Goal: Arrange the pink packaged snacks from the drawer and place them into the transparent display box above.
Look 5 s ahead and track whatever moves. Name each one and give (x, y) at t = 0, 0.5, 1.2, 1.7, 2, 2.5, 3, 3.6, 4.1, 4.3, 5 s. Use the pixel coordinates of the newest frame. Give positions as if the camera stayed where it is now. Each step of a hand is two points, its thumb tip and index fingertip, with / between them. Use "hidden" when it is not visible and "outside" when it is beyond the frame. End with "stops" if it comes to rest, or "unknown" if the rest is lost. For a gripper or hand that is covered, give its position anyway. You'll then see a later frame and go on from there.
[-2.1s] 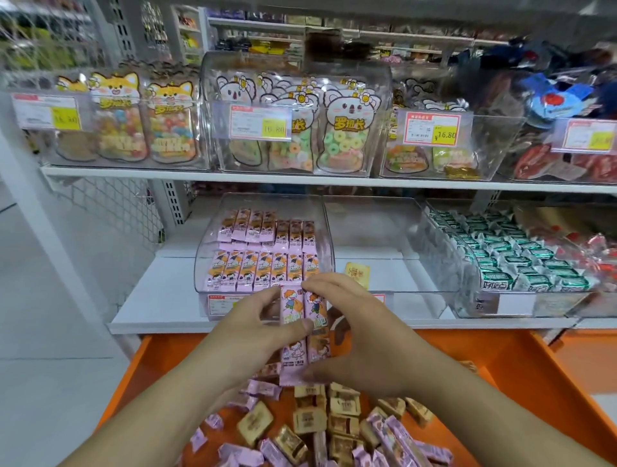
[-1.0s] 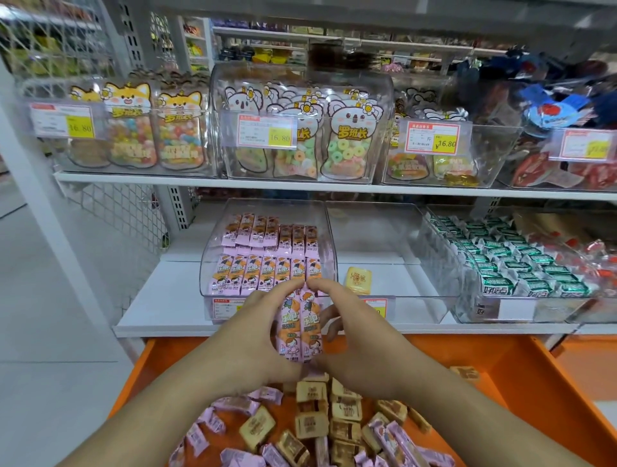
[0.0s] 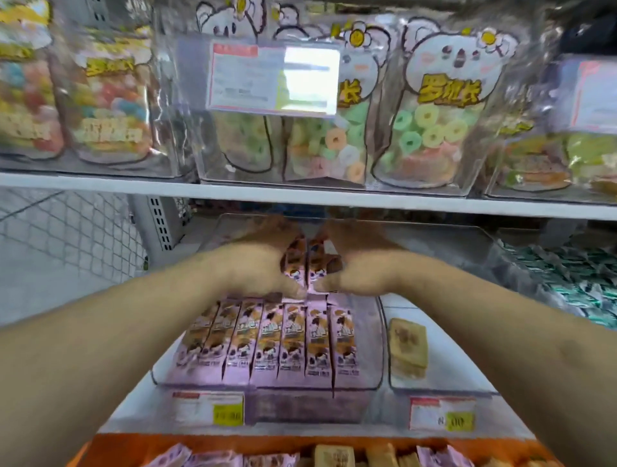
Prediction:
left hand: (310, 296)/(303, 232) (304, 275)/(297, 239) (328, 357)/(310, 298) outside outside outside outside outside outside outside outside
right hand: (313, 285)/(321, 247) (309, 273)/(310, 241) (354, 353)/(359, 286) outside outside outside outside outside outside outside outside/(425, 432)

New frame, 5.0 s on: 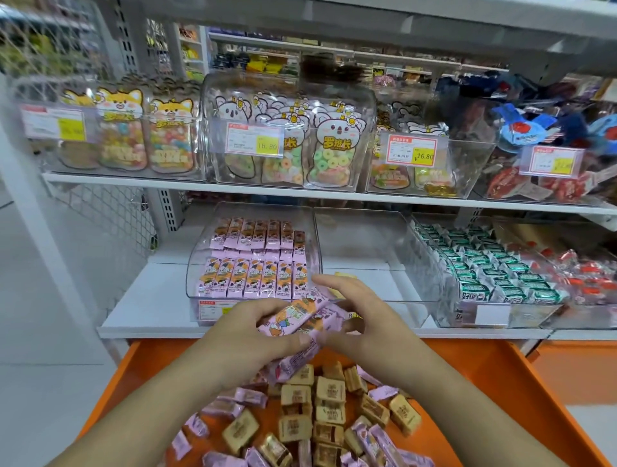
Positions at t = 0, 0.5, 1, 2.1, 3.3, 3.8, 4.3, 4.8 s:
pink snack packet: (289, 317) (283, 325) (271, 329) (250, 270) (230, 260) (207, 260) (206, 267) (206, 267)
pink snack packet: (310, 342) (300, 308) (295, 322) (297, 238) stops
left hand: (314, 335)/(310, 307) (294, 323)/(275, 308) (297, 319)/(285, 303) (262, 247)/(259, 259) (209, 242)/(209, 243) (179, 247)/(192, 243) (177, 263)/(188, 256) (199, 382)/(196, 372)
right hand: (319, 332)/(310, 277) (306, 333)/(318, 316) (282, 341)/(301, 278) (289, 245)/(292, 211) (212, 286)/(221, 223) (189, 281)/(209, 235) (196, 300)/(220, 245) (236, 420)/(254, 369)

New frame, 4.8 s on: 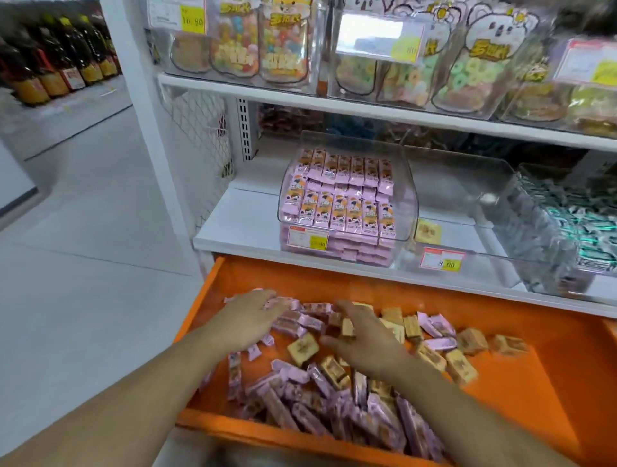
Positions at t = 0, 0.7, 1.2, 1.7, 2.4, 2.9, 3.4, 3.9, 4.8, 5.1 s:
pink snack packet: hidden (252, 331) (275, 326) (371, 283) (384, 267) (373, 268) (366, 262) (330, 193) (309, 198) (309, 198)
pink snack packet: hidden (282, 324) (306, 319) (380, 285) (392, 273) (387, 272) (381, 266) (349, 198) (325, 203) (325, 200)
left hand: (290, 298)/(282, 291) (251, 337)/(256, 324) (287, 313)/(277, 317) (391, 293)/(393, 271) (418, 244)/(412, 257) (422, 232)/(386, 248) (397, 242)/(398, 245) (309, 202)/(304, 173) (300, 219)/(298, 192) (287, 274)/(283, 258)
right hand: (320, 337)/(333, 298) (290, 329)/(287, 314) (319, 312)/(319, 313) (404, 289)/(399, 285) (426, 246)/(427, 249) (390, 299)/(397, 217) (365, 291)/(375, 217) (323, 210)/(340, 167) (319, 215)/(328, 177) (315, 294)/(315, 272)

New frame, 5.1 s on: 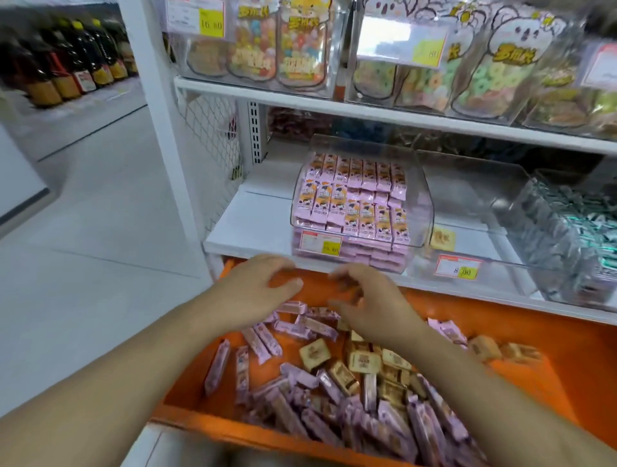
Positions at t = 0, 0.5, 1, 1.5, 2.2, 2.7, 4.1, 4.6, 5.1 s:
pink snack packet: hidden (269, 311) (265, 323) (283, 314) (384, 278) (394, 282) (406, 264) (411, 276) (384, 253)
pink snack packet: (292, 329) (292, 329) (288, 341) (307, 325) (446, 310) (456, 267) (447, 288) (433, 283) (404, 255)
left hand: (301, 280)/(296, 263) (282, 337)/(269, 303) (264, 327)/(266, 313) (279, 322)/(274, 310) (410, 290)/(386, 283) (401, 296)/(403, 263) (428, 248)/(412, 252) (439, 282)/(445, 270) (425, 253)/(389, 244)
right hand: (329, 300)/(328, 278) (295, 340)/(297, 321) (289, 350)/(294, 332) (310, 338)/(306, 320) (433, 342)/(473, 309) (467, 280)/(473, 259) (463, 260)/(472, 260) (436, 276)/(448, 213) (387, 284)/(393, 210)

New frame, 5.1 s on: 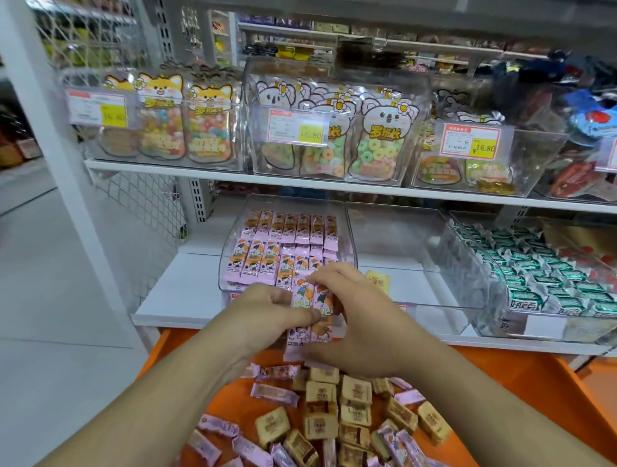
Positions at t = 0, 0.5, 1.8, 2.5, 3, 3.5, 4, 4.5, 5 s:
pink snack packet: (301, 316) (289, 266) stops
pink snack packet: (323, 314) (309, 270) (302, 267) stops
pink snack packet: hidden hidden hidden hidden hidden (348, 447) (331, 371) (328, 355) (329, 356)
pink snack packet: hidden hidden hidden hidden (376, 463) (383, 437) (398, 376) (361, 351) (359, 353)
left hand: (332, 314)/(306, 305) (293, 264)/(296, 266) (277, 286)/(279, 251) (329, 441)/(331, 424) outside (351, 446)/(348, 436) (344, 315)/(324, 337) (342, 324)/(341, 329) (357, 336)/(333, 318)
right hand: (295, 353)/(303, 273) (278, 301)/(291, 240) (308, 277)/(309, 252) (395, 413)/(390, 405) outside/(369, 463) (385, 424)/(370, 400) (411, 359)/(395, 329) (351, 313)/(352, 301) (348, 303)/(355, 309)

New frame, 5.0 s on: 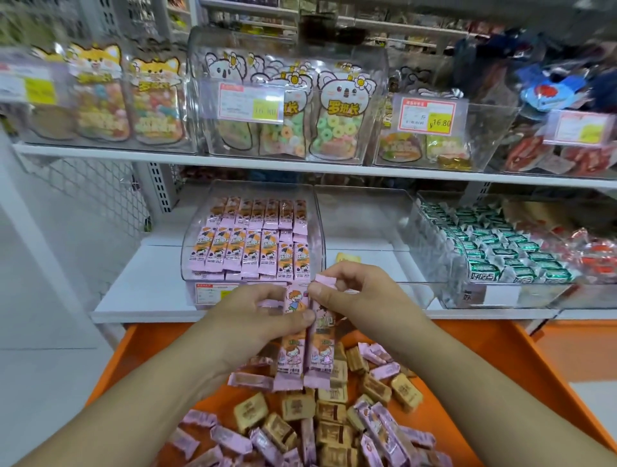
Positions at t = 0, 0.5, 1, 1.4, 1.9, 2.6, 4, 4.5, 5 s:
pink snack packet: (292, 337) (278, 317) (277, 306) (279, 291) (283, 243) (284, 252) stops
pink snack packet: (322, 332) (302, 313) (299, 301) (302, 290) (310, 246) (300, 253) stops
left hand: (319, 315)/(296, 300) (305, 298)/(282, 281) (304, 287)/(271, 245) (292, 343)/(293, 250) (294, 268)/(286, 207) (289, 262)/(287, 229) (256, 233)/(252, 215) (286, 269)/(287, 237) (360, 430)/(359, 398)
right hand: (310, 284)/(318, 289) (295, 319)/(309, 241) (284, 346)/(289, 254) (290, 339)/(296, 251) (295, 269)/(308, 209) (290, 265)/(289, 233) (282, 222)/(288, 206) (304, 248)/(308, 228) (394, 406)/(395, 389)

